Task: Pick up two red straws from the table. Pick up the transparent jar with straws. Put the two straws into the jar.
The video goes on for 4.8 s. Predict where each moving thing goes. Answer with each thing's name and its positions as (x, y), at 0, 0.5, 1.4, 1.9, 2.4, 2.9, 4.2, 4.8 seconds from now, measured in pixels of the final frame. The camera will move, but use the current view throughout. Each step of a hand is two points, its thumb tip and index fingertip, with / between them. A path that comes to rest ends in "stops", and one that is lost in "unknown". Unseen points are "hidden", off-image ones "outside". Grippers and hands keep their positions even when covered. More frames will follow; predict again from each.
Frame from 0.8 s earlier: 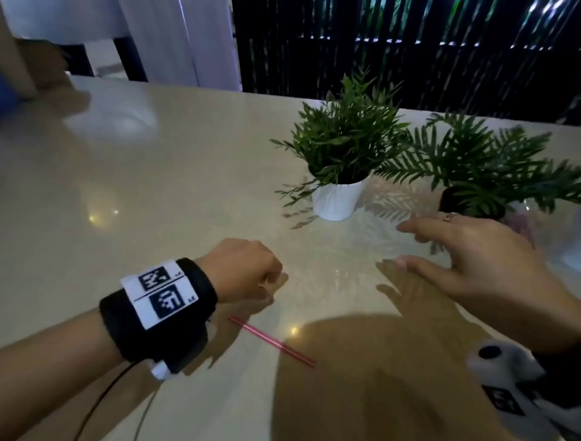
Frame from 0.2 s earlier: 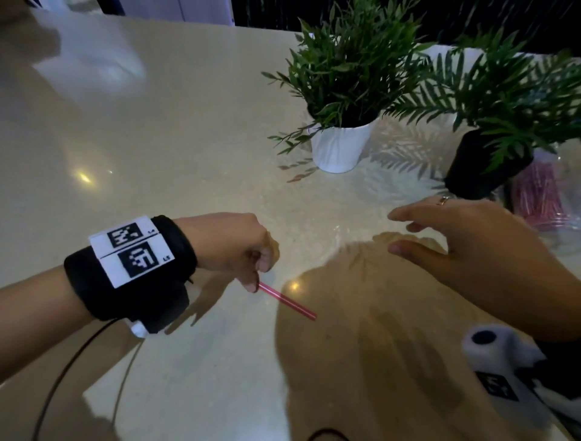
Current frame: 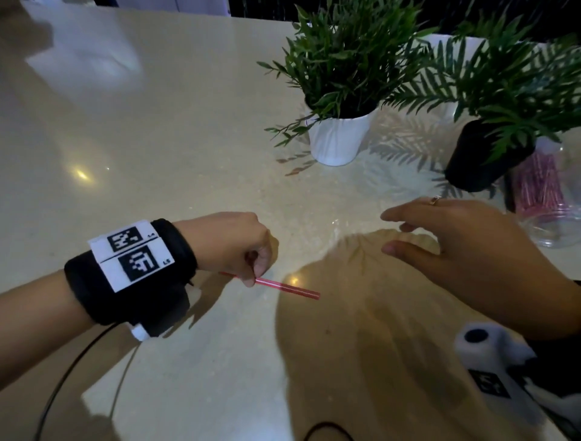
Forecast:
pair of red straws: (270, 284) (273, 271) (425, 226) outside outside outside outside outside
transparent jar of red straws: (541, 189) (541, 189) (541, 189) (541, 189) (541, 189) outside outside (557, 150)
left hand: (259, 280)/(267, 274) (266, 273)/(266, 271) (371, 178)/(373, 172) (504, 204)/(525, 183) (547, 200)/outside (538, 234)/outside outside/(560, 129) (536, 167)/(512, 101)
right hand: (380, 248)/(374, 221) (373, 252)/(371, 234) (464, 247)/(434, 243) outside outside outside outside outside

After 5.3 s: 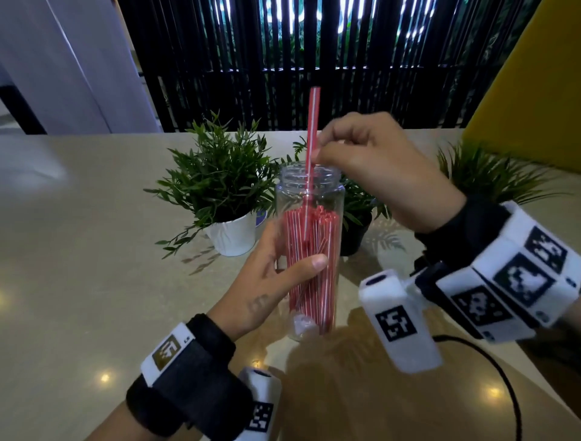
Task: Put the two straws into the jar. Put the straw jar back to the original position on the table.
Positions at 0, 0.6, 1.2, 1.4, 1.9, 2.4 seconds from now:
transparent jar of red straws: (310, 253) (309, 251) (321, 268) (336, 266) (303, 250) (274, 234)
left hand: (324, 262)/(315, 207) (322, 259)/(314, 212) (333, 271)/(316, 217) (343, 296)/(323, 215) (285, 250)/(270, 197) (272, 246)/(253, 210)
right hand: (310, 148)/(311, 165) (346, 139)/(341, 146) (336, 283)/(350, 209) (345, 309)/(365, 234) (303, 268)/(317, 219) (275, 248)/(287, 216)

